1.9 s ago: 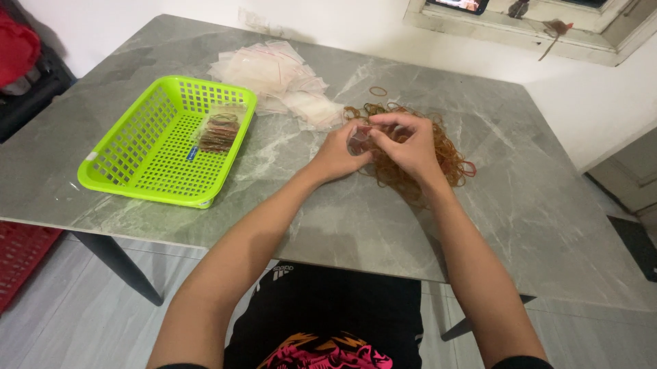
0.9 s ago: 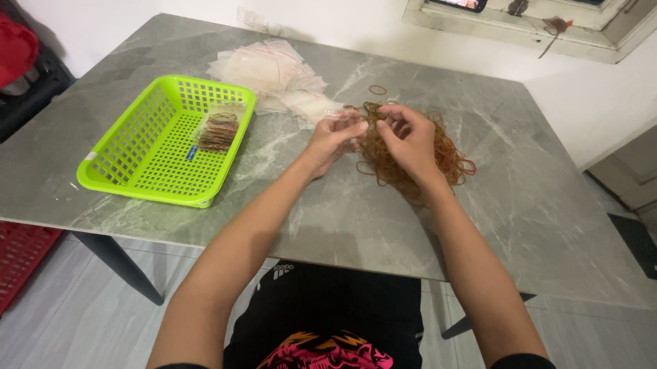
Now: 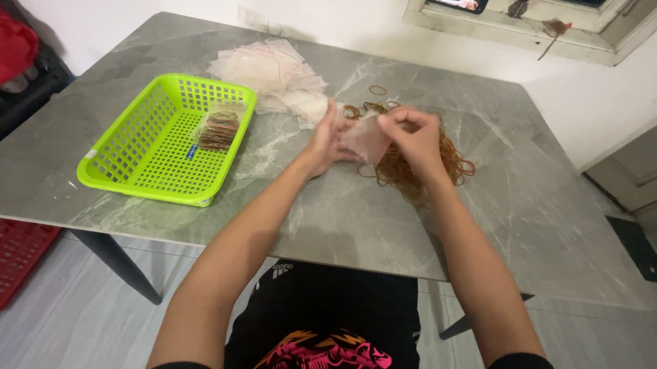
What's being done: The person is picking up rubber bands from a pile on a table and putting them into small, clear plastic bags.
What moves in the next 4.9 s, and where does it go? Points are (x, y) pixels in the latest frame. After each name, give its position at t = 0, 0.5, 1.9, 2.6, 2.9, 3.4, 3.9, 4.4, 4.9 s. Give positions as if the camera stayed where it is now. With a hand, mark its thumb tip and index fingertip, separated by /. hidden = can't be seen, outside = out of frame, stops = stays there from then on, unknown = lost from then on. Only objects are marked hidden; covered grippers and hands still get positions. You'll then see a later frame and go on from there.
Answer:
small clear plastic bag: (366, 139) (368, 134) (358, 129) (356, 130) (349, 123) stops
left hand: (331, 97)/(363, 124) (344, 102)/(358, 112) (362, 140)/(367, 115) (369, 138)/(363, 114) (364, 126)/(348, 107) (367, 128)/(349, 107) (367, 127)/(348, 107) (369, 128)/(351, 109) (369, 127)/(353, 110)
right hand: (375, 117)/(383, 124) (381, 113)/(385, 116) (362, 132)/(369, 127) (373, 114)/(370, 115) (383, 127)/(381, 123) (379, 149)/(387, 135) (439, 114)/(445, 111) (476, 158)/(473, 153) (470, 165)/(474, 162)

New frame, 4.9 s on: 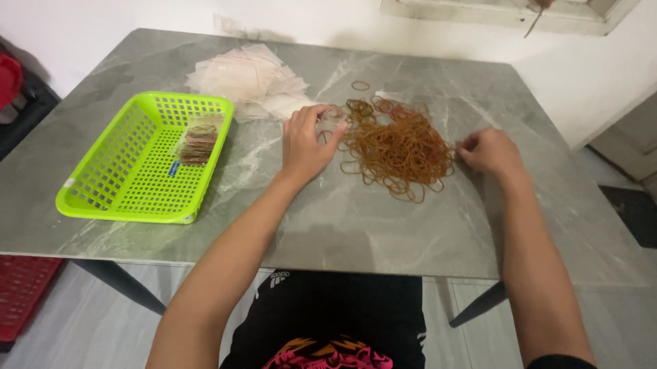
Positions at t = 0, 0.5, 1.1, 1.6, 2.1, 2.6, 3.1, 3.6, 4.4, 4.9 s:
small clear plastic bag: (330, 124) (333, 124) (341, 129) (360, 146) (366, 153) (366, 157) (367, 159) (337, 126) stops
red rubber band: (454, 153) (446, 123) (424, 131) (398, 142) (381, 150) (374, 155) hidden hidden hidden hidden
left hand: (348, 126)/(330, 110) (351, 127)/(334, 110) (360, 142)/(343, 114) (376, 163)/(366, 130) (381, 171)/(373, 135) (383, 174)/(374, 140) (383, 172)/(375, 140) (355, 121)/(344, 108) stops
right hand: (460, 153)/(464, 149) (449, 120)/(452, 119) (426, 125)/(429, 125) (402, 133)/(404, 132) (388, 146)/(391, 142) (382, 152)/(377, 149) (390, 157)/(368, 156) (419, 128)/(402, 120) (400, 149)/(399, 140) (397, 141)/(401, 139)

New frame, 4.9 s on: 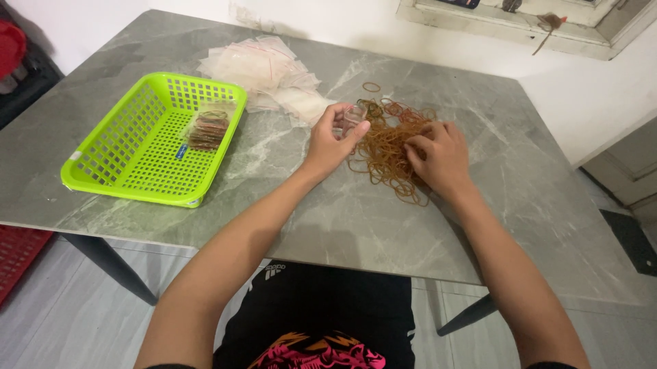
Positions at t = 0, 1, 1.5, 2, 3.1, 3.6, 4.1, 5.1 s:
small clear plastic bag: (350, 123) (353, 121) (353, 127) (368, 144) (382, 154) (379, 157) (383, 162) (397, 176)
reddish-brown rubber band: (409, 147) (429, 126) (426, 129) (428, 130) (411, 144) (388, 151) hidden hidden
left hand: (371, 124)/(354, 109) (373, 124)/(361, 106) (365, 120)/(356, 111) (387, 163)/(377, 128) (398, 171)/(393, 132) (397, 174)/(395, 139) (392, 174)/(395, 145) (404, 193)/(406, 164)
right hand: (407, 146)/(411, 144) (437, 120)/(433, 134) (433, 123)/(431, 141) (436, 124)/(430, 144) (417, 138)/(416, 157) (392, 152)/(395, 156) (391, 155)/(394, 155) (395, 176)/(394, 173)

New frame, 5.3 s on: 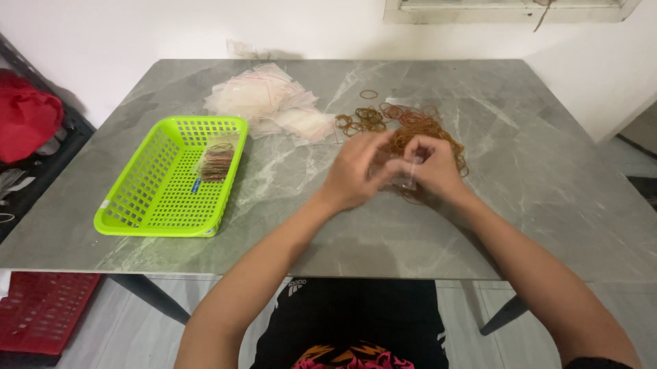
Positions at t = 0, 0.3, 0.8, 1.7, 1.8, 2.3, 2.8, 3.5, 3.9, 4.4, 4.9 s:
small clear plastic bag: (401, 172) (394, 163) (397, 155) (403, 184) (402, 183) (392, 171) (389, 172) (394, 178) (398, 182) (399, 182) (386, 174)
left hand: (404, 166)/(397, 133) (375, 142)/(382, 145) (373, 152)/(376, 146) (407, 204)/(409, 157) (403, 195)/(407, 158) (395, 180)/(392, 150) (395, 183)/(393, 153) (397, 190)/(401, 155) (401, 195)/(406, 162) (401, 197)/(404, 162) (390, 181)/(393, 153)
right hand: (391, 167)/(402, 162) (392, 156)/(409, 152) (400, 147)/(407, 140) (394, 169)/(408, 169) (395, 170)/(407, 170) (392, 165)/(392, 162) (395, 166)/(393, 160) (391, 170)/(393, 171) (398, 173)/(398, 173) (399, 174)/(402, 176) (394, 169)/(394, 170)

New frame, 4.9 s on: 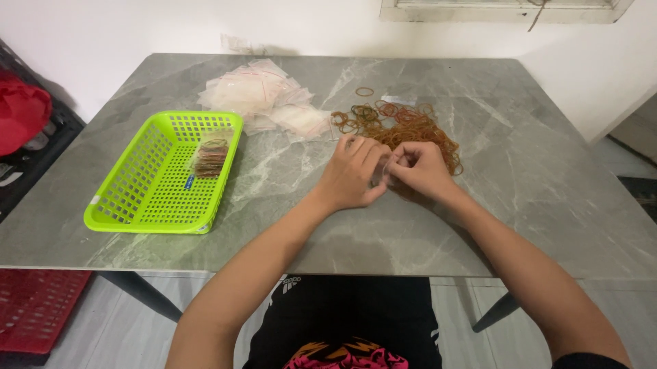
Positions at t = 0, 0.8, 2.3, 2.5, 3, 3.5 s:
small clear plastic bag: (383, 171) (357, 142) (341, 139) stops
pile of brown rubber bands: (411, 142) (411, 142) (407, 151) (408, 149) (395, 143) (405, 141)
left hand: (386, 178)/(390, 150) (363, 154)/(360, 128) (353, 143)/(344, 125) stops
right hand: (390, 166)/(390, 167) (399, 147)/(399, 144) (365, 195)/(360, 167) (361, 199)/(354, 173) (390, 167)/(396, 139) (424, 144)/(418, 117)

